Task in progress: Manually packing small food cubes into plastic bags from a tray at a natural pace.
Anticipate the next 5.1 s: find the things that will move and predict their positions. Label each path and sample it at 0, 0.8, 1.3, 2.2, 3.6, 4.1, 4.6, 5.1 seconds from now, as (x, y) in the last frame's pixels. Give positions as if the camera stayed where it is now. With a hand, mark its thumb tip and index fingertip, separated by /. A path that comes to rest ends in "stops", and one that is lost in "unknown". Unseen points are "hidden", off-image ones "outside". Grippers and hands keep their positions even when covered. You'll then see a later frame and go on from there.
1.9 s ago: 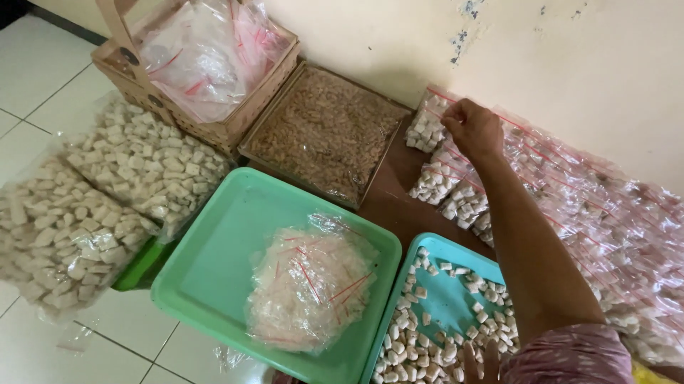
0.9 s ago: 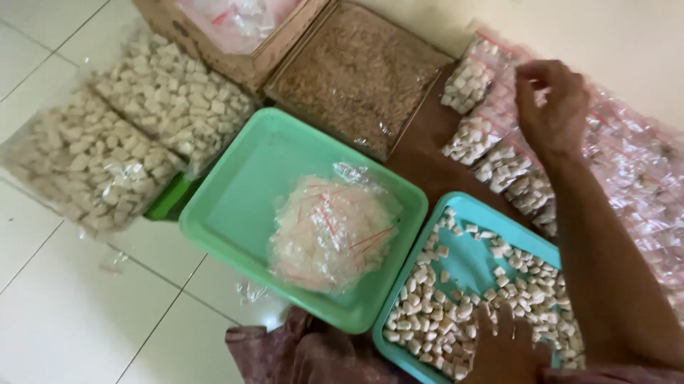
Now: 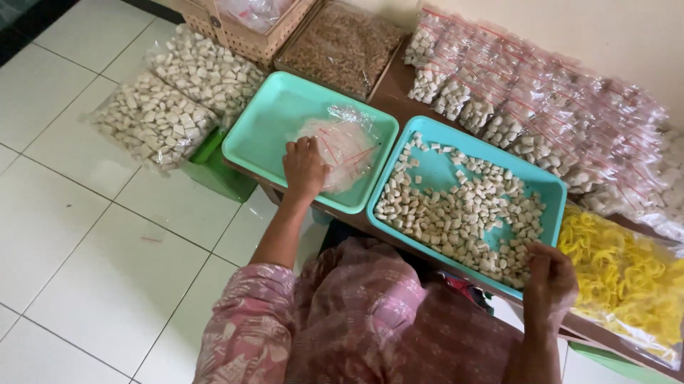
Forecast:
small clear zip bag with red stripe: hidden hidden (323, 158) (324, 146) (499, 204) (488, 209) (495, 203) (495, 204)
left hand: (326, 167)/(315, 141) (318, 171)/(304, 150) (307, 171)/(309, 163) (313, 144)/(314, 135) (500, 207)/(483, 204) (488, 223)/(473, 212) (495, 191)/(489, 191) (480, 196)/(478, 196)
right hand: (541, 253)/(533, 253) (513, 258)/(504, 252) (515, 260)/(506, 257) (515, 261)/(506, 256) (515, 213)/(525, 193) (500, 220)/(496, 212) (499, 219)/(503, 218) (520, 217)/(514, 200)

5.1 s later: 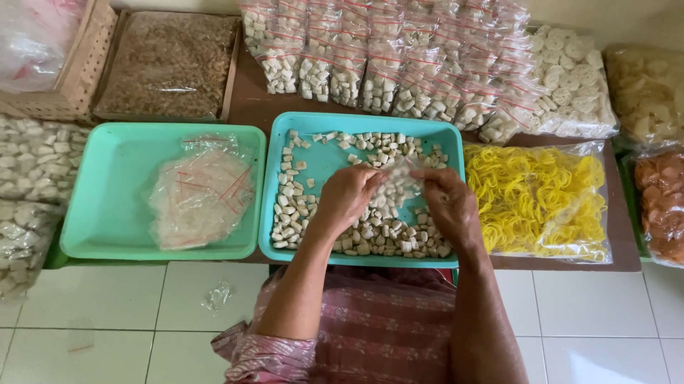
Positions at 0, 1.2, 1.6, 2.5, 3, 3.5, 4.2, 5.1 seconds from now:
small clear zip bag with red stripe: (399, 181) (310, 108) (293, 108) (301, 120) (310, 123) (318, 139) (329, 151) (384, 189)
pile of loose white food cubes: (369, 208) (371, 198) (372, 200) (383, 193) (392, 197) (395, 195) (397, 189) (397, 208)
left hand: (380, 179)/(381, 177) (286, 120)/(291, 110) (266, 120)/(269, 113) (279, 129)/(283, 125) (289, 130)/(293, 126) (299, 138)/(304, 138) (310, 149)/(318, 146) (380, 185)/(388, 187)
right hand: (427, 187)/(413, 172) (301, 151)/(303, 144) (293, 194)/(293, 185) (313, 199)/(306, 182) (283, 249)/(290, 239) (372, 212)/(369, 206) (342, 206)/(336, 207) (400, 182)/(396, 174)

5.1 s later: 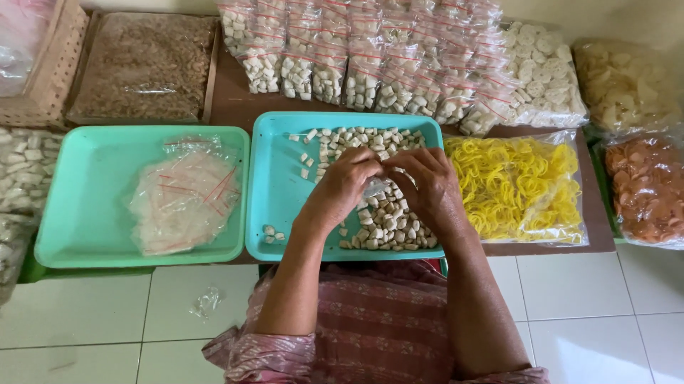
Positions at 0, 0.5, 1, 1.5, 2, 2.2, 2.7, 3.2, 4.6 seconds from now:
small clear zip bag with red stripe: (375, 180) (384, 175) (377, 169) (381, 173) (376, 165) (378, 166) (385, 170) (377, 168) (356, 151)
left hand: (370, 177)/(379, 178) (367, 165)/(377, 168) (361, 156)/(372, 157) (369, 170)/(379, 173) (358, 157)/(371, 159) (359, 158)/(372, 160) (367, 167)/(380, 169) (364, 162)/(375, 165) (340, 148)/(348, 149)
right hand: (390, 172)/(387, 164) (424, 168)/(399, 156) (394, 200)/(397, 190) (397, 166)/(402, 157) (399, 179)/(397, 166) (398, 177)/(396, 169) (404, 155)/(397, 148) (399, 163)/(400, 154) (392, 159)/(384, 145)

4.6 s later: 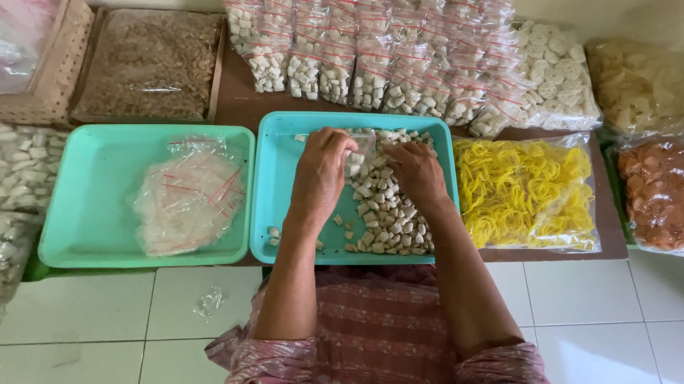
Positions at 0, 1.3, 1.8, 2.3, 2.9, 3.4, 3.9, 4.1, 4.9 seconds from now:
small clear zip bag with red stripe: (359, 153) (365, 158) (367, 162) (373, 167) (355, 150) (377, 168) (378, 170) (378, 174) (387, 169)
left hand: (343, 149)/(351, 151) (354, 155)/(362, 155) (358, 157)/(365, 161) (360, 158)/(370, 162) (341, 142)/(348, 146) (366, 163)/(372, 166) (368, 166)/(377, 169) (368, 166)/(376, 168) (373, 164)/(382, 164)
right hand: (395, 160)/(387, 146) (390, 156)/(383, 148) (391, 152)/(399, 141) (407, 141)/(397, 125) (367, 201)/(367, 189) (388, 156)/(398, 147) (398, 153)/(387, 139) (395, 154)/(383, 143) (408, 142)/(404, 131)

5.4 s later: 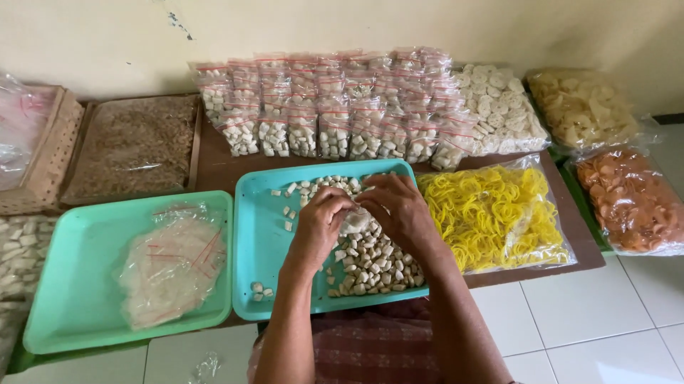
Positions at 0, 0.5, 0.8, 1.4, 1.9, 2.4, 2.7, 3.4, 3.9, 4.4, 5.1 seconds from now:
small clear zip bag with red stripe: (356, 218) (342, 204) (342, 204) (341, 203) (348, 206) (344, 210) (330, 207) (343, 210) (342, 216) (338, 216) (320, 204)
left hand: (348, 208)/(354, 210) (328, 199)/(336, 199) (331, 200)/(336, 201) (329, 200)/(335, 201) (334, 204)/(339, 206) (335, 208)/(341, 210) (319, 199)/(326, 201) (331, 205)/(338, 207) (333, 207)/(338, 210) (327, 206)/(332, 209) (310, 197)/(315, 198)
right hand: (363, 200)/(360, 195) (373, 207)/(368, 199) (377, 209)/(368, 202) (375, 210)/(372, 204) (360, 190)/(360, 181) (354, 191)/(346, 187) (361, 198)/(354, 192) (355, 191)/(362, 182) (352, 194)/(344, 196) (364, 192)/(342, 194) (361, 187)/(354, 181)

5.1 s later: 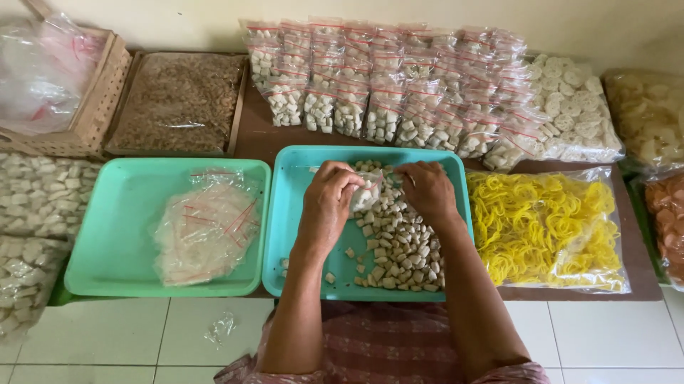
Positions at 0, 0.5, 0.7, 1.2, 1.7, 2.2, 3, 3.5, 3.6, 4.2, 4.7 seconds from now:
small clear zip bag with red stripe: (364, 193) (381, 215) (385, 215) (396, 200) (388, 187) (385, 189) (392, 204) (391, 217) (390, 218) (388, 224) (399, 220)
left hand: (355, 184)/(360, 186) (379, 199)/(384, 202) (379, 198)/(383, 201) (399, 216)/(388, 187) (397, 208)/(385, 180) (392, 209)/(382, 181) (400, 210)/(397, 195) (396, 219)/(393, 202) (396, 218)/(393, 203) (404, 220)/(400, 208) (401, 219)/(401, 207)
right hand: (405, 177)/(398, 170) (395, 197)/(388, 192) (403, 203)/(393, 182) (393, 219)/(403, 201) (394, 213)/(406, 190) (392, 217)/(404, 192) (400, 208)/(406, 173) (406, 211)/(409, 204) (407, 213)/(410, 204) (405, 213)/(404, 208) (413, 204)/(419, 195)

